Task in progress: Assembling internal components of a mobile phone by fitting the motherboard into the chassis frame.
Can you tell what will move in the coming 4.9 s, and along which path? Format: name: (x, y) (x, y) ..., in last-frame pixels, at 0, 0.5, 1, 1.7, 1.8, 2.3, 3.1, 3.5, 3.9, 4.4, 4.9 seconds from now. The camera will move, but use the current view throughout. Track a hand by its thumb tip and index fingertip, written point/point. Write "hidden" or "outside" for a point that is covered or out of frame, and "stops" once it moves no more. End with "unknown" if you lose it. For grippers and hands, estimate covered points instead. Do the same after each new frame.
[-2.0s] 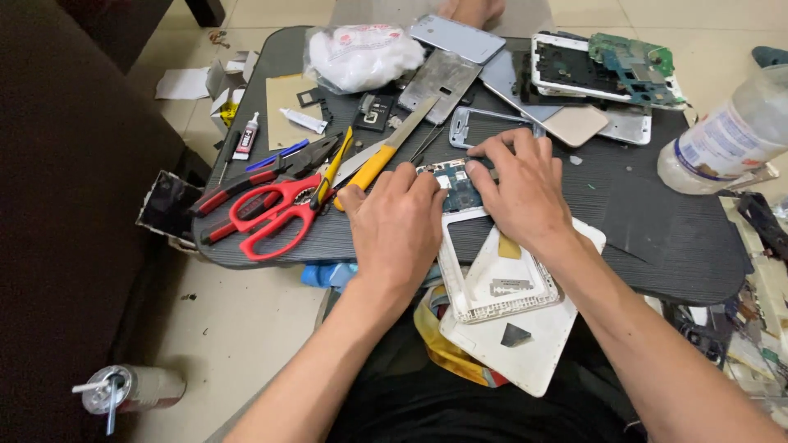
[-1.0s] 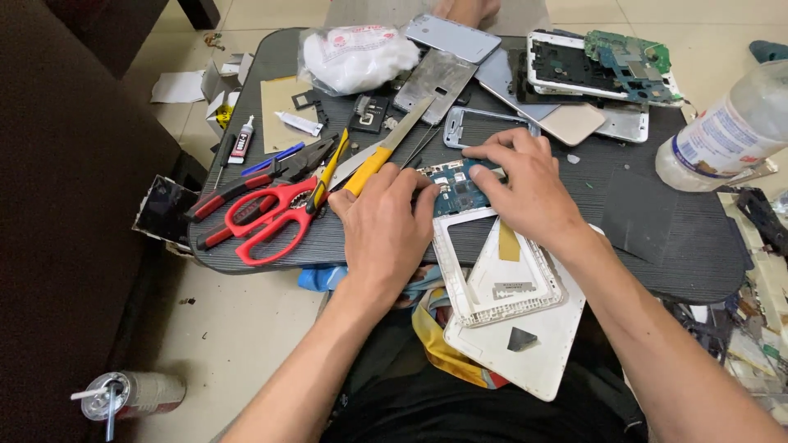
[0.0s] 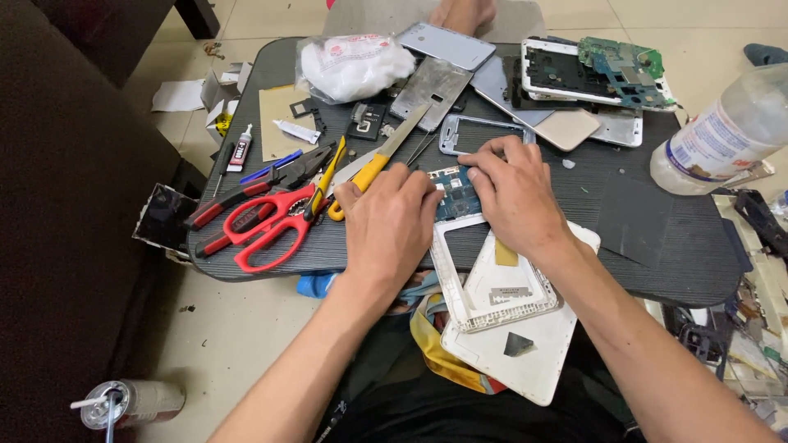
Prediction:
left hand: (436, 190)/(427, 190) (429, 191)/(419, 192) (430, 192)/(413, 193) (432, 190)/(421, 184) (433, 192)/(419, 188) (425, 173)/(412, 180) (362, 165)/(353, 153) (363, 169)/(356, 162) (375, 177)/(367, 169) stops
right hand: (475, 171)/(462, 164) (476, 171)/(463, 164) (476, 171)/(460, 163) (477, 171)/(461, 162) (477, 170)/(461, 162) (479, 168)/(463, 161) (454, 197)/(452, 185) (459, 192)/(453, 185) (463, 193)/(450, 187) (474, 188)/(457, 184) (473, 192)/(452, 187)

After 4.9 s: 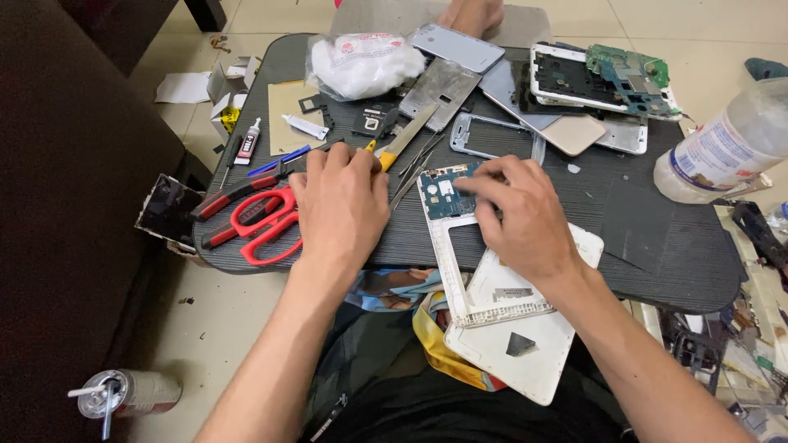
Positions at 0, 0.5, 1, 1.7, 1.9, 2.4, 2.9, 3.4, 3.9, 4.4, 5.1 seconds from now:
white phone chassis with blue motherboard: (480, 236) (482, 234) (481, 234) (476, 236) (476, 231) (477, 234) (518, 190) (546, 200) (548, 195) (559, 191) (545, 191)
white tablet back cover: (524, 310) (524, 310) (524, 310) (524, 310) (524, 310) (524, 310) (524, 310) (524, 310) (518, 303) (510, 282) (456, 252)
double-edge razor blade: (512, 294) (512, 294) (512, 294) (512, 294) (512, 294) (512, 294) (512, 294) (512, 294) (512, 294) (505, 271) (453, 229)
left hand: (383, 176)/(375, 167) (377, 176)/(377, 166) (392, 192)/(387, 181) (415, 209)/(420, 193) (394, 203)/(395, 188) (357, 190)/(341, 175) (361, 188)/(340, 167) (419, 222)/(414, 209) (497, 278)/(472, 270) (492, 277)/(486, 258) (448, 241)/(445, 216)
right hand: (482, 193)/(461, 188) (486, 190)/(465, 182) (477, 193)/(465, 184) (474, 190)/(474, 183) (461, 200)/(474, 181) (416, 246)/(465, 164) (485, 190)/(522, 101) (517, 201)/(538, 133) (502, 209)/(500, 183) (487, 205)/(488, 191) (487, 194)/(488, 173)

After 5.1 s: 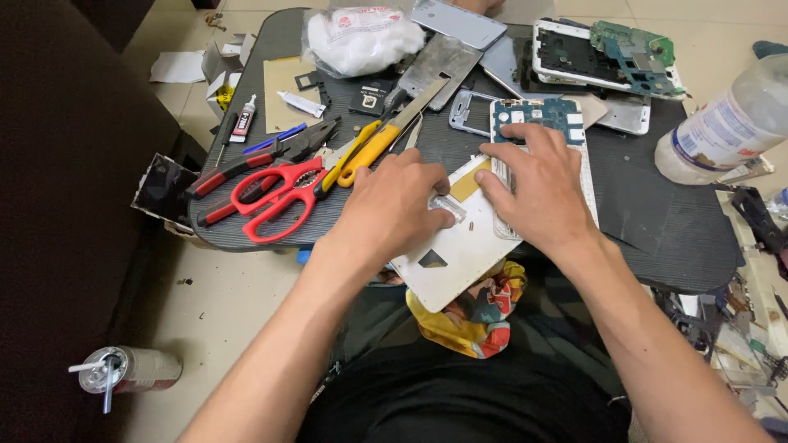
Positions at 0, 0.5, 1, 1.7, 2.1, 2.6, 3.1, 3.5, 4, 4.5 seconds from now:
white phone chassis with blue motherboard: (542, 170) (543, 170) (543, 168) (543, 167) (543, 167) (543, 167) (543, 167) (537, 168) (519, 168) (508, 204)
double-edge razor blade: (448, 208) (449, 206) (456, 206) (448, 204) (443, 196) (440, 198) (439, 192) (446, 170) (453, 143) (449, 156)
left hand: (443, 220)/(441, 195) (440, 211)/(438, 188) (441, 207)/(436, 195) (426, 199)/(431, 181) (417, 208)/(422, 189) (414, 204)/(421, 186) (432, 208)/(437, 191) (434, 182)/(432, 173) (438, 157)/(439, 158) (438, 165)/(436, 165)
right hand: (483, 173)/(485, 152) (483, 172)/(483, 154) (482, 171)/(483, 152) (461, 199)/(459, 177) (449, 208)/(454, 191) (440, 209)/(453, 194) (454, 201)/(453, 194) (482, 162)/(571, 98) (475, 208)/(540, 91) (449, 225)/(498, 125)

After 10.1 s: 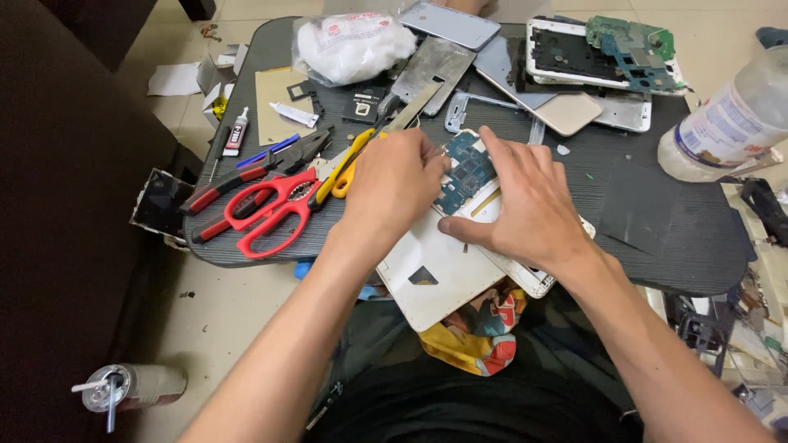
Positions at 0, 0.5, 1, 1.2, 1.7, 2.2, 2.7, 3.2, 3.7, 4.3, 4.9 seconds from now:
yellow-handled knife: (393, 128) (393, 128) (395, 127) (393, 133) (398, 169) (418, 189) (418, 194) (413, 198) (416, 193) (421, 193) (423, 193)
left hand: (440, 165)/(424, 172) (442, 222)/(419, 219) (366, 157)/(373, 142) (367, 148)/(365, 145) (407, 163)/(387, 173) (429, 184)/(392, 204) (425, 193)/(397, 210) (419, 198)/(395, 232) (417, 196)/(402, 210) (424, 196)/(399, 233) (426, 195)/(417, 208)
right hand: (445, 232)/(489, 131) (455, 223)/(503, 123) stops

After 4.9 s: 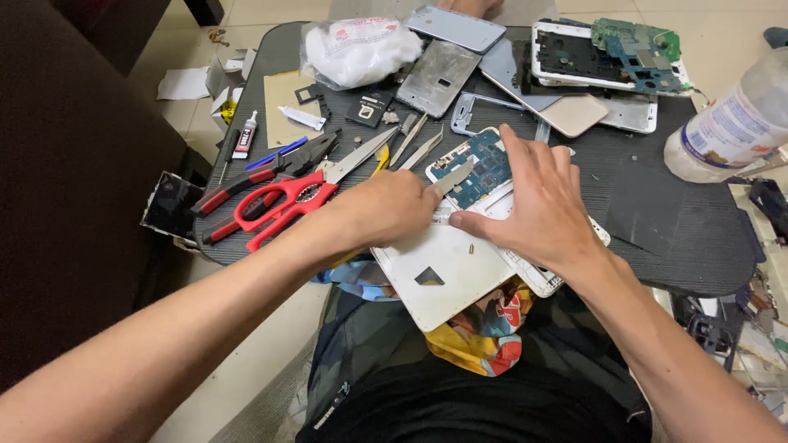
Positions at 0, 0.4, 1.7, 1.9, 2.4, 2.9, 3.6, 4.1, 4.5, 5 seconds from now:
yellow-handled knife: (428, 194) (434, 197) (413, 228) (405, 229) (413, 232) (403, 226) (398, 235) (385, 240) (394, 245) (399, 245)
left hand: (431, 197)/(422, 210) (438, 199)/(426, 233) (439, 205)/(430, 227) (450, 216)/(430, 217) (448, 212)/(436, 226) (447, 194)/(434, 224) (439, 211)/(430, 231) (437, 199)/(426, 232) (439, 207)/(428, 221) (444, 205)/(428, 215)

